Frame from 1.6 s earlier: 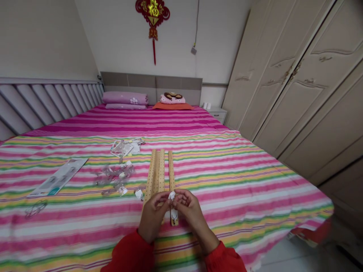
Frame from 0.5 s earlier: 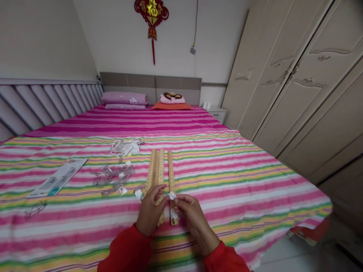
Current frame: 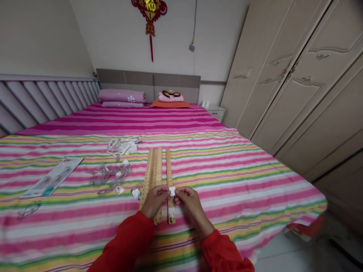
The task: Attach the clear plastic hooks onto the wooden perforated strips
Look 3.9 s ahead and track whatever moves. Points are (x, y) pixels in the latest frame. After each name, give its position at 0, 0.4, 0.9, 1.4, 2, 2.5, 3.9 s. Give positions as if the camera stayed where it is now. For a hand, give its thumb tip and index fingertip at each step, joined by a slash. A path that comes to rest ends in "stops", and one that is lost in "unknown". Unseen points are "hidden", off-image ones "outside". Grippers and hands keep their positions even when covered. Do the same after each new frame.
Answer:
left hand: (173, 192)/(170, 191) (170, 194)/(171, 193) (167, 200)/(172, 199) (167, 199)/(171, 199) (164, 201)/(171, 194) (163, 203)/(171, 194) (134, 196)/(132, 195)

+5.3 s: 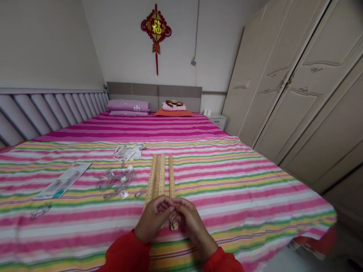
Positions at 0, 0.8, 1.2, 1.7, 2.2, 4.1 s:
left hand: (175, 208)/(173, 209) (175, 194)/(174, 195) (173, 186)/(171, 186) (170, 188)/(171, 188) (169, 189)/(171, 189) (123, 178)/(121, 179)
right hand: (173, 204)/(171, 202) (178, 189)/(179, 191) (175, 185)/(176, 186) (175, 186)/(176, 187) (174, 185)/(176, 187) (176, 183)/(178, 191)

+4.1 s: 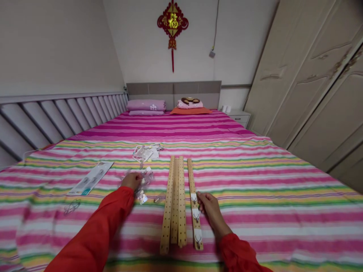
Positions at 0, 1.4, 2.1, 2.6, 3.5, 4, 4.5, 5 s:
white adhesive hook: hidden (138, 180) (147, 179) (185, 197) (196, 199) (194, 196) (196, 188) (193, 183)
left hand: (142, 180)/(140, 180) (136, 184)/(133, 180) (147, 181)/(143, 179) (185, 200)/(183, 195) (196, 201)/(193, 195) (195, 197)/(192, 194) (197, 184)/(194, 180) (192, 182)/(190, 180)
right hand: (198, 191)/(200, 200) (198, 191)/(200, 200) (199, 191)/(200, 200) (193, 198)/(189, 191) (200, 196)/(200, 194) (197, 202)/(198, 201) (198, 185)/(199, 187) (195, 181)/(196, 183)

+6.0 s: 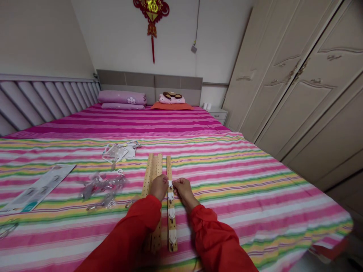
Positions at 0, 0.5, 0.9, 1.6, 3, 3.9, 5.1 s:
white adhesive hook: hidden hidden hidden (119, 174) (119, 186) (131, 202) (156, 206)
left hand: (167, 183)/(169, 181) (168, 186)/(171, 184) (168, 188)/(171, 185) (115, 174)/(120, 170) (120, 183)/(118, 185) (121, 199)/(122, 197) (156, 211)/(157, 205)
right hand: (173, 181)/(175, 183) (172, 181)/(175, 184) (172, 182)/(175, 185) (174, 179)/(175, 186) (167, 181)/(168, 188) (134, 205)/(137, 209) (163, 200)/(157, 198)

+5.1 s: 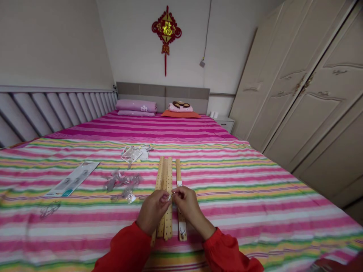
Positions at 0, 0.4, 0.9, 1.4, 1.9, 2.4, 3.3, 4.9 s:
wooden perforated strip: (180, 196) (180, 196) (180, 196) (180, 196) (180, 196) (180, 196) (180, 196) (183, 215)
white adhesive hook: (170, 197) (179, 198) (177, 195) (179, 181) (179, 174) (179, 175) (179, 176) (182, 191)
left hand: (170, 202)/(170, 197) (173, 191)/(173, 186) (182, 198)/(178, 191) (181, 180)/(175, 176) (180, 172)/(176, 171) (177, 174)/(176, 173) (177, 174)/(178, 174) (185, 194)/(185, 198)
right hand: (175, 194)/(171, 192) (180, 189)/(180, 188) (183, 190)/(184, 187) (182, 181)/(182, 183) (181, 171)/(184, 175) (181, 172)/(183, 176) (180, 172)/(184, 176) (185, 188)/(186, 201)

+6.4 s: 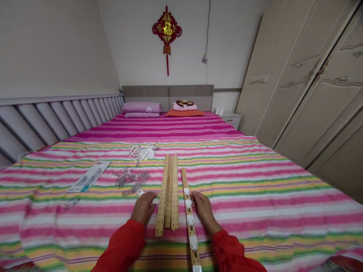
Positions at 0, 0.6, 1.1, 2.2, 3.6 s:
white adhesive hook: (155, 201) (149, 188) (176, 185) (183, 186) (186, 174)
left hand: (152, 203)/(158, 197) (149, 191)/(147, 190) (176, 187)/(174, 187) (184, 191)/(180, 186) (188, 176)/(184, 177)
right hand: (194, 190)/(191, 197) (192, 188)/(191, 193) (179, 184)/(177, 185) (187, 184)/(184, 183) (189, 174)/(189, 176)

